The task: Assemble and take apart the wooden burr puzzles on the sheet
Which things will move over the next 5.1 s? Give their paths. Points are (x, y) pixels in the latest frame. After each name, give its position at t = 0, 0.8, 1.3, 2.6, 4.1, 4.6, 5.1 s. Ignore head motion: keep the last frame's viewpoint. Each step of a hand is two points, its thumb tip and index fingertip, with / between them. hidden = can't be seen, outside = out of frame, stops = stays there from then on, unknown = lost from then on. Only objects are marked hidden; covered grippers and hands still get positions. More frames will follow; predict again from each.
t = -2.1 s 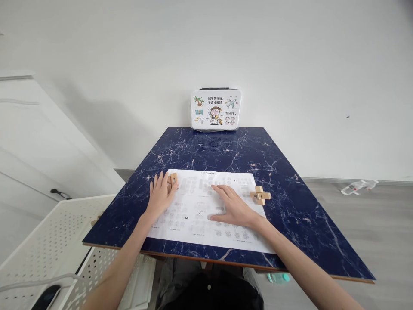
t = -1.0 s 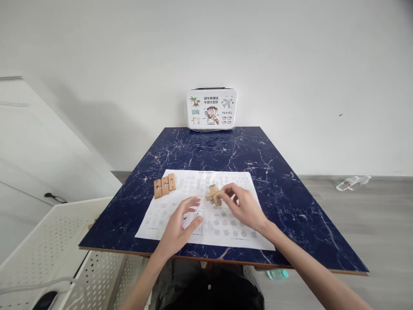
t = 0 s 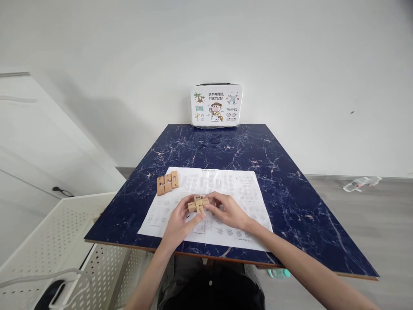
light notched wooden block: (199, 205) (200, 208) (197, 203) (202, 202) (196, 215) (170, 203) (159, 206)
light notched wooden block: (197, 205) (200, 206) (197, 203) (203, 202) (202, 212) (203, 198) (201, 199)
light notched wooden block: (199, 205) (201, 206) (199, 203) (204, 201) (204, 210) (211, 197) (209, 198)
left hand: (204, 212)/(198, 196) (193, 202)/(201, 196) (196, 205)/(197, 193) (210, 209)/(199, 192) (209, 224)/(206, 223) (178, 208)/(169, 195) (167, 208)/(155, 199)
right hand: (204, 205)/(202, 202) (205, 208)/(200, 202) (201, 212)/(207, 212) (209, 207)/(206, 204) (203, 228)/(198, 201) (206, 212)/(208, 187) (204, 213)/(205, 189)

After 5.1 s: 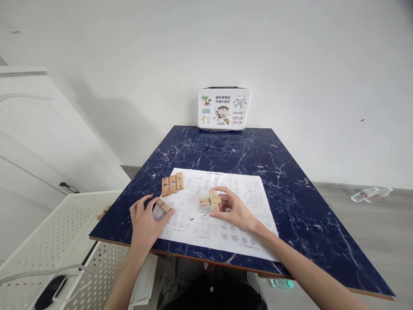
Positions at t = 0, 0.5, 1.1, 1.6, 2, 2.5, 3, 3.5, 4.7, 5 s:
light notched wooden block: (206, 201) (204, 206) (204, 212) (185, 216) (156, 218) (158, 214) (162, 212) stops
light notched wooden block: (214, 201) (212, 205) (211, 210) (213, 205) (186, 207) (169, 203) stops
flat brown slotted wooden piece: (166, 186) (166, 186) (166, 186) (166, 186) (166, 186) (166, 186) (165, 186) (188, 180) (207, 191) (206, 184)
flat brown slotted wooden piece: (173, 183) (173, 183) (173, 183) (173, 183) (173, 183) (173, 183) (173, 185) (196, 181) (223, 193) (223, 193)
flat brown wooden piece with closed slot: (180, 181) (180, 181) (180, 181) (180, 181) (180, 181) (180, 181) (179, 182) (202, 180) (229, 187) (226, 183)
left hand: (171, 209)/(160, 199) (201, 214)/(201, 204) (202, 215)/(204, 211) (176, 218)/(177, 217) (151, 210)/(151, 219) (153, 209)/(150, 212) (166, 184)/(159, 182) (197, 181)/(190, 174) (205, 198)/(206, 188) (200, 193)/(204, 191)
right hand: (210, 216)/(211, 192) (208, 222)/(208, 195) (206, 229)/(205, 201) (207, 223)/(208, 195) (192, 218)/(180, 199) (180, 212)/(165, 202) (223, 196)/(216, 190) (227, 190)/(223, 188) (231, 196)/(226, 179) (233, 189)/(229, 182)

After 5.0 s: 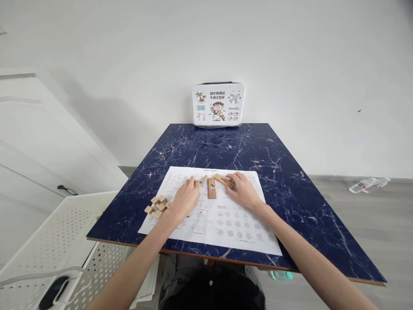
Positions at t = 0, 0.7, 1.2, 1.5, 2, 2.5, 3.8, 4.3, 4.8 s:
flat brown slotted wooden piece: (201, 182) (205, 182) (207, 181) (212, 181) (211, 181) (211, 180) (199, 174) (204, 177) (209, 182)
flat brown slotted wooden piece: (212, 189) (212, 189) (212, 189) (212, 189) (212, 189) (212, 189) (209, 195) (220, 185) (225, 180)
flat brown wooden piece with closed slot: (222, 180) (220, 182) (221, 173) (219, 173) (218, 174) (212, 180) (197, 179) (201, 181) (205, 185)
left hand: (196, 191)/(200, 189) (199, 186)/(203, 190) (202, 185)/(208, 186) (207, 183)/(212, 184) (207, 184)/(211, 186) (207, 183)/(207, 187) (198, 181)/(199, 190) (199, 183)/(200, 191) (203, 187)/(204, 194)
right hand: (228, 186)/(225, 179) (225, 185)/(227, 186) (228, 177)/(227, 185) (224, 180)/(223, 185) (223, 184)/(220, 181) (218, 189)/(215, 186) (207, 208)/(208, 185) (215, 199)/(217, 178) (222, 188)/(230, 168)

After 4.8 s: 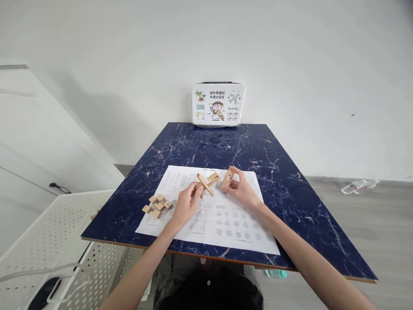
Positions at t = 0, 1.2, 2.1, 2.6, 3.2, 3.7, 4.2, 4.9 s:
flat brown slotted wooden piece: (209, 182) (220, 196) (229, 207) (230, 207) (230, 206) (229, 205) (229, 204) (227, 186)
flat brown slotted wooden piece: (227, 179) (227, 174) (224, 205) (224, 205) (225, 205) (224, 207) (223, 208) (227, 186)
flat brown wooden piece with closed slot: (205, 184) (215, 195) (224, 198) (225, 199) (225, 200) (225, 202) (223, 202) (227, 186)
left hand: (203, 186)/(204, 194) (211, 197)/(213, 199) (216, 205)/(221, 206) (216, 205)/(222, 206) (216, 205)/(220, 205) (215, 203)/(218, 204) (215, 203)/(218, 204) (201, 192)/(203, 187)
right hand: (221, 187)/(229, 168) (234, 173)/(229, 177) (223, 190)/(222, 191) (223, 190)/(220, 191) (221, 191)/(215, 190) (223, 194)/(218, 194) (222, 193)/(218, 199) (231, 177)/(232, 181)

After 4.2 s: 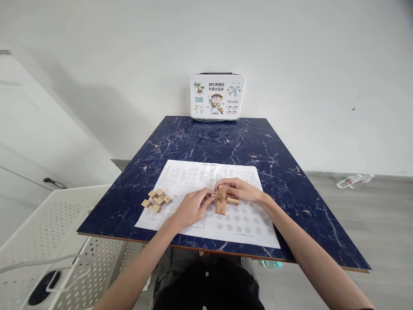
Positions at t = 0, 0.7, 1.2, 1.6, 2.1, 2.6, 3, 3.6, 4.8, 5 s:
light notched wooden block: (156, 198) (156, 198) (156, 201) (160, 201) (200, 213) (212, 213) stops
light notched wooden block: (150, 206) (150, 206) (152, 207) (156, 207) (194, 217) (205, 218) (202, 217) (199, 218) stops
light notched wooden block: (163, 196) (163, 196) (163, 197) (165, 198) (206, 209) (219, 213) (219, 213) (221, 211) (225, 211) (228, 213)
flat brown slotted wooden piece: (226, 199) (225, 181) (252, 172) (268, 178) stops
flat brown slotted wooden piece: (221, 202) (225, 181) (252, 172) (268, 178) stops
flat brown wooden piece with closed slot: (221, 196) (225, 181) (252, 172) (268, 178) stops
left hand: (213, 197)/(216, 198) (198, 187)/(201, 182) (169, 205)/(153, 187) (168, 203)/(163, 189) (207, 220)/(206, 198) (218, 232)/(211, 199) (209, 229)/(205, 207) (212, 227)/(208, 201) (204, 227)/(199, 200) (203, 229)/(197, 201)
right hand: (220, 188)/(216, 194) (229, 171)/(230, 176) (257, 169)/(258, 172) (271, 184)/(272, 178) (248, 215)/(243, 213) (231, 223)/(227, 221) (222, 225)/(221, 216) (228, 222)/(225, 214) (233, 219)/(228, 212) (234, 220)/(229, 213)

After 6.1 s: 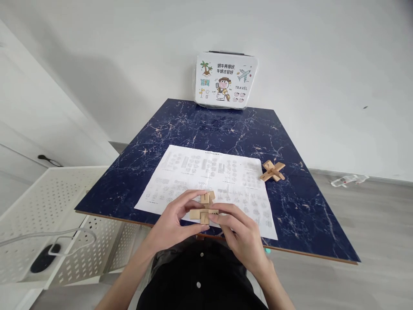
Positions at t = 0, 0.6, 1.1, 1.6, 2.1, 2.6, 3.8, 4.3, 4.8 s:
light notched wooden block: (210, 197) hidden hidden hidden hidden hidden (205, 185) stops
light notched wooden block: (205, 208) (209, 207) (211, 207) (216, 199) (215, 199) (205, 201) (198, 188) stops
light notched wooden block: (203, 214) (204, 222) (205, 226) (207, 205) (205, 204) (189, 203) (195, 182) stops
left hand: (209, 225)/(210, 193) (206, 229)/(212, 198) (209, 234)/(215, 200) (208, 210)/(213, 193) (206, 209)/(213, 196) (197, 206)/(203, 202) (196, 181)/(200, 176) (197, 184)/(198, 177) (207, 200)/(202, 179)
right hand: (221, 219)/(205, 219) (218, 221)/(213, 215) (216, 223)/(215, 227) (214, 216)/(214, 214) (215, 220)/(211, 214) (202, 225)/(199, 215) (207, 189)/(203, 185) stops

